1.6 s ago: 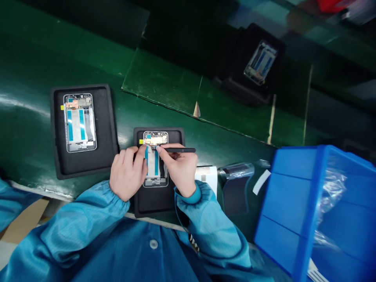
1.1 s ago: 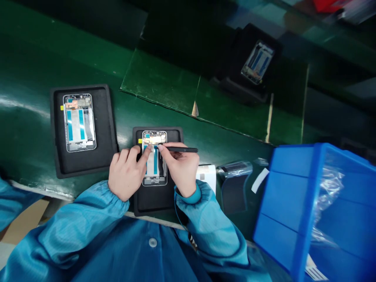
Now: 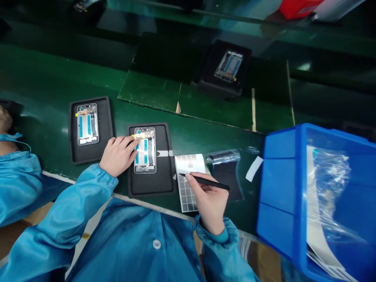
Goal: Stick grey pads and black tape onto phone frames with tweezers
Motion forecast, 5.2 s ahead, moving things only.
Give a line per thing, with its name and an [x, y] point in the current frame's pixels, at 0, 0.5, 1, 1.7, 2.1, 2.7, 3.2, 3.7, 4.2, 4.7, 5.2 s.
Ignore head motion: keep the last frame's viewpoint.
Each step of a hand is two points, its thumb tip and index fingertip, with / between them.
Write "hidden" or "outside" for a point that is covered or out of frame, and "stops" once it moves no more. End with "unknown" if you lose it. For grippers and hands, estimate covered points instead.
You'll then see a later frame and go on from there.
black tweezers: [206, 181] [252, 206] [292, 203] [275, 194] [282, 193] [169, 136] [161, 132] [160, 132] [160, 133] [197, 167] [216, 180]
tape-marked black tray with phone frame: [150, 160] [150, 160] [150, 160] [150, 160] [150, 160] [150, 160] [150, 160] [150, 160] [150, 160] [150, 159] [119, 147]
left hand: [137, 150]/[141, 141] [188, 164]/[192, 153] [230, 165]/[231, 164] [231, 170]/[228, 170] [226, 165]/[223, 160] [140, 154]/[139, 145] [140, 152]/[139, 139] [140, 152]/[139, 139] [140, 152]/[143, 138] [128, 145]/[126, 139] unknown
right hand: [188, 175]/[191, 174] [230, 192]/[230, 188] [263, 186]/[265, 182] [250, 181]/[256, 179] [254, 177]/[261, 177] [154, 137]/[156, 138] [146, 132]/[149, 133] [146, 132]/[149, 134] [148, 132]/[151, 133] [181, 161]/[184, 160] [200, 172]/[199, 170]

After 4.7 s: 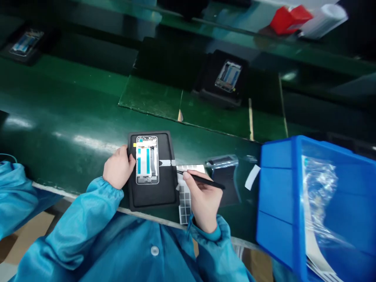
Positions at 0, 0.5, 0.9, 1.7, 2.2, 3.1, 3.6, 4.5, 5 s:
black tweezers: [201, 179] [220, 192] [227, 210] [243, 208] [235, 207] [220, 160] [216, 195] [209, 198] [208, 198]
tape-marked black tray with phone frame: [152, 170] [113, 154] [78, 140] stops
black tray with phone frame: [224, 76] [224, 76] [224, 76] [214, 88] [208, 92] [169, 146] [141, 154] [148, 177] [148, 177]
black tray with phone frame: hidden hidden hidden [191, 99] [180, 100] [151, 148] [137, 159] [152, 175] [152, 175]
right hand: [184, 173]/[187, 171] [204, 185]/[203, 182] [213, 203]/[209, 199] [227, 204]/[225, 198] [221, 200]/[220, 197] [208, 153]/[207, 164] [209, 191]/[194, 188] [194, 193]/[194, 191] [193, 194]/[194, 191]

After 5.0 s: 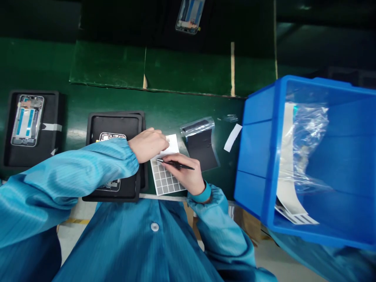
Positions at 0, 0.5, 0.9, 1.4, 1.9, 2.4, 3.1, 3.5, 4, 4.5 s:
black tweezers: [176, 164] [189, 167] [160, 169] [127, 170] [132, 157] [129, 147] [129, 147] [129, 147] [130, 148] [134, 149]
small grey pad: hidden [164, 162] [126, 170] [100, 169] [109, 155] [109, 147] [109, 148] [109, 148] [111, 149] hidden
left hand: [161, 150]/[159, 152] [158, 148]/[161, 150] [115, 164]/[116, 163] [98, 168]/[101, 169] [108, 186]/[109, 179] [105, 178]/[106, 172] [103, 168]/[105, 162] [103, 168]/[104, 162] [107, 161]/[109, 150] [108, 161]/[111, 149]
right hand: [163, 164]/[162, 161] [169, 166]/[171, 163] [139, 169]/[143, 165] [109, 171]/[115, 164] [113, 156]/[121, 153] [113, 148]/[118, 146] [113, 147]/[117, 144] [113, 148]/[117, 145] [114, 149]/[118, 146] [118, 148]/[122, 145]

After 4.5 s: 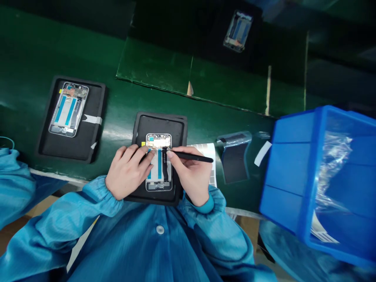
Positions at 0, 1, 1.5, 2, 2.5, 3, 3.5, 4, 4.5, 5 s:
black tweezers: [189, 156] [229, 178] [287, 189] [321, 186] [307, 181] [310, 182] [237, 161] [182, 147] stops
black tape sheet with clear backing: [234, 157] [234, 157] [233, 163] [240, 169] [240, 171] [236, 167] [229, 157] stops
left hand: [151, 163]/[154, 152] [167, 164]/[173, 156] [246, 149]/[254, 130] [267, 155]/[258, 155] [265, 157]/[251, 159] [257, 155]/[246, 154] [178, 125]/[183, 112] [146, 154]/[150, 144] stops
right hand: [168, 153]/[172, 149] [206, 170]/[211, 167] [266, 177]/[268, 174] [298, 172]/[302, 171] [282, 168]/[290, 167] [285, 167]/[291, 167] [213, 157]/[216, 156] [163, 144]/[165, 145] stops

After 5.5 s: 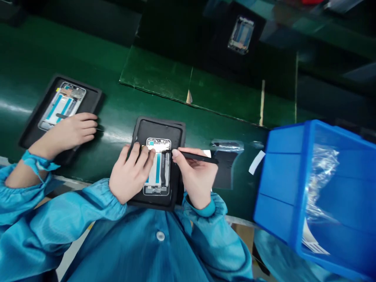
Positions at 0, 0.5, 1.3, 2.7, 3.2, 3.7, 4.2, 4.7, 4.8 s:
black tweezers: [194, 157] [203, 189] [265, 197] [292, 179] [298, 181] [199, 147] [179, 133] stops
black tray with phone frame: [154, 163] [151, 164] [91, 132] stops
black tape sheet with clear backing: [224, 164] [224, 164] [224, 164] [227, 169] [233, 171] [229, 164] stops
left hand: [148, 168]/[160, 155] [129, 151]/[128, 146] [177, 145]/[180, 134] [249, 156]/[241, 155] [246, 153]/[246, 136] [152, 143]/[155, 137] [152, 145]/[154, 133] stops
right hand: [173, 150]/[177, 148] [183, 180]/[186, 176] [244, 185]/[248, 182] [270, 167]/[277, 165] [276, 168]/[279, 167] [179, 145]/[183, 144] [163, 131]/[167, 131] stops

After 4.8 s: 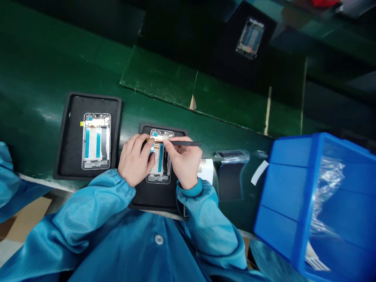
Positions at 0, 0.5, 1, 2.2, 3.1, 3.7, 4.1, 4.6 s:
black tweezers: [180, 143] [180, 143] [181, 143] [181, 147] [225, 194] [226, 194] [241, 206] [224, 204]
small grey pad: hidden hidden hidden hidden hidden [200, 184] [204, 189] [183, 192]
left hand: [152, 153]/[155, 139] [152, 153]/[155, 139] [153, 153]/[154, 139] [153, 154]/[158, 141] [199, 182]/[201, 175] [198, 184]/[202, 174] [198, 181]/[206, 177] [182, 189]/[183, 193]
right hand: [164, 139]/[168, 140] [164, 140]/[168, 140] [165, 140]/[169, 140] [167, 142]/[170, 142] [211, 189]/[212, 185] [211, 189]/[212, 185] [219, 196]/[225, 193] [200, 197]/[206, 193]

